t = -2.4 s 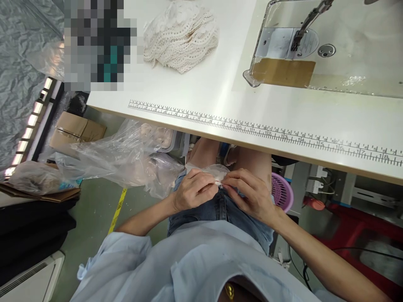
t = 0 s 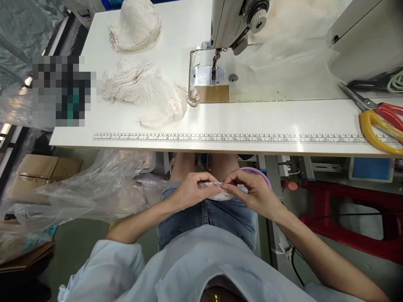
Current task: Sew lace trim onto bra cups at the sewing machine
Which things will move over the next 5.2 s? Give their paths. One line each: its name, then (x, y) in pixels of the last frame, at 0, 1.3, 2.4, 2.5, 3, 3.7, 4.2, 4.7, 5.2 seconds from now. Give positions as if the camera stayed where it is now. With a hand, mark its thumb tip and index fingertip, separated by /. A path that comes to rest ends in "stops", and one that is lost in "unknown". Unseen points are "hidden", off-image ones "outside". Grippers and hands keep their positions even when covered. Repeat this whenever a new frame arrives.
cream lace bra cup: (218, 191) (215, 186) (207, 179) (208, 179) (211, 189) (218, 196) (217, 193) (216, 205) (216, 197)
left hand: (223, 189)/(219, 188) (212, 183)/(215, 184) (210, 183)/(213, 181) (210, 184)/(213, 182) (214, 187)/(211, 192) (230, 192)/(225, 193) (223, 191)/(218, 194) (225, 207)/(220, 202) (224, 199)/(218, 200)
right hand: (224, 187)/(225, 188) (224, 184)/(224, 189) (217, 188)/(217, 187) (219, 186)/(218, 188) (219, 187)/(218, 191) (226, 192)/(222, 181) (225, 187)/(224, 188) (225, 191)/(216, 195) (243, 186)/(242, 192)

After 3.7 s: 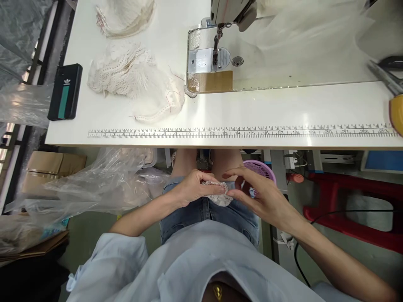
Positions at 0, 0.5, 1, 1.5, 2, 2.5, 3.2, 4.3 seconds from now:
cream lace bra cup: (220, 195) (218, 191) (218, 203) (218, 195) (218, 195) (219, 197) (218, 210) (219, 194)
left hand: (232, 191)/(226, 191) (225, 189)/(220, 192) (227, 206)/(222, 200) (226, 197)/(219, 198) (226, 198)/(218, 198) (227, 198)/(223, 199) (226, 207)/(221, 209) (220, 178)/(217, 185)
right hand: (228, 190)/(224, 178) (227, 184)/(226, 185) (227, 188)/(218, 193) (246, 184)/(245, 189) (231, 190)/(229, 191) (243, 190)/(234, 177) (251, 182)/(248, 188) (223, 189)/(229, 191)

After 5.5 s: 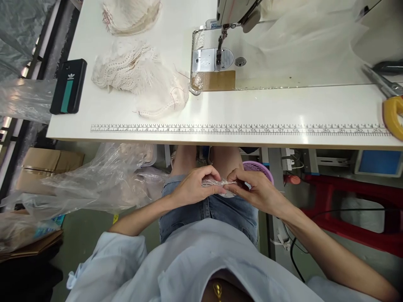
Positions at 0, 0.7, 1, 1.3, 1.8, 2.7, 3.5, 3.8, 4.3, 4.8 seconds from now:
cream lace bra cup: (222, 186) (222, 187) (226, 187) (225, 189) (222, 189) (214, 185) (205, 190) (207, 180) stops
left hand: (228, 190)/(220, 182) (221, 181)/(219, 185) (222, 179)/(218, 185) (221, 176)/(223, 181) (225, 183)/(221, 185) (219, 181)/(223, 157) (214, 175)/(210, 180) (204, 165)/(195, 180) (214, 184)/(207, 184) (215, 182)/(207, 183)
right hand: (226, 186)/(230, 188) (225, 188)/(230, 190) (224, 187)/(230, 189) (226, 187)/(231, 190) (224, 187)/(227, 190) (230, 181)/(219, 192) (219, 179)/(214, 179) (217, 180)/(219, 181) (217, 181)/(219, 176) (218, 177)/(219, 177)

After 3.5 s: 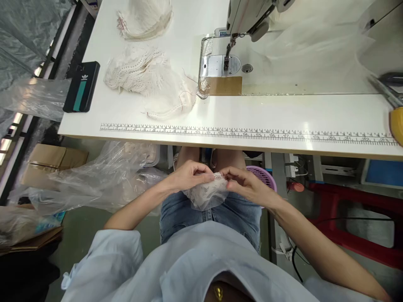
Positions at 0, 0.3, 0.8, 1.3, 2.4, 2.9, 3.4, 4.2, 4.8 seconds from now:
cream lace bra cup: (208, 192) (211, 182) (211, 184) (210, 183) (212, 186) (213, 186) stops
left hand: (218, 178)/(214, 183) (209, 167)/(199, 181) (218, 186)/(210, 186) (219, 184)/(211, 185) (220, 183)/(214, 183) (220, 185)/(214, 184) (219, 187)/(213, 186) (220, 190)/(217, 186) (219, 187)/(218, 189)

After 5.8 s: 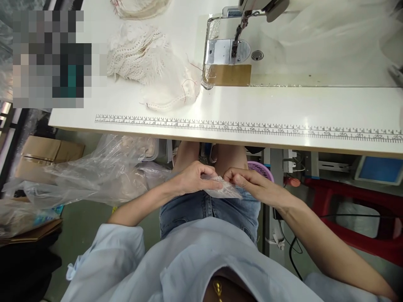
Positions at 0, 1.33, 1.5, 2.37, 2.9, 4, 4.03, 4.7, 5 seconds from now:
cream lace bra cup: (221, 189) (215, 179) (215, 180) (216, 178) (215, 181) (214, 178) (214, 178) (215, 176) (218, 180)
left hand: (226, 187)/(215, 189) (224, 179)/(215, 182) (223, 179)/(216, 181) (219, 187)/(216, 181) (219, 185)/(219, 179) (220, 180)/(216, 179) (220, 179)/(216, 178) (219, 174)/(216, 173) (220, 177)/(218, 175)
right hand: (232, 176)/(230, 187) (226, 185)/(228, 179) (224, 181)/(227, 176) (226, 174)/(225, 174) (225, 182)/(224, 183) (223, 179)/(221, 177) (224, 177)/(221, 177) (224, 181)/(222, 178) (227, 174)/(226, 176)

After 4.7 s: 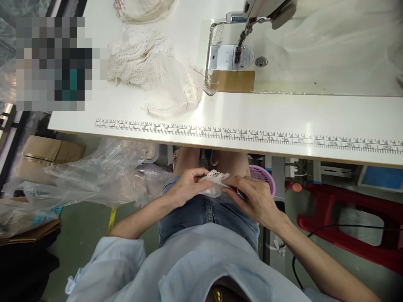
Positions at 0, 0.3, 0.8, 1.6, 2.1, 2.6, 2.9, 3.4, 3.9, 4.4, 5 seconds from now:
cream lace bra cup: (215, 183) (219, 188) (217, 187) (216, 188) (215, 189) (219, 193) (221, 192) (198, 167) (208, 106) (209, 108) (215, 97)
left hand: (220, 182)/(217, 180) (221, 185)/(219, 182) (221, 186)/(219, 184) (225, 188)/(220, 188) (225, 190)/(215, 191) (225, 190)/(216, 194) (224, 197)/(219, 191) (225, 144)/(208, 147) (239, 74)/(232, 64) (237, 74)/(229, 72) (231, 43)/(229, 61)
right hand: (225, 189)/(223, 185) (228, 182)/(227, 183) (228, 178)/(229, 184) (224, 184)/(232, 188) (224, 185)/(232, 187) (222, 190)/(229, 193) (222, 189)/(232, 194) (225, 144)/(238, 160) (271, 65)/(258, 75) (261, 80)/(242, 84) (257, 85)/(240, 81)

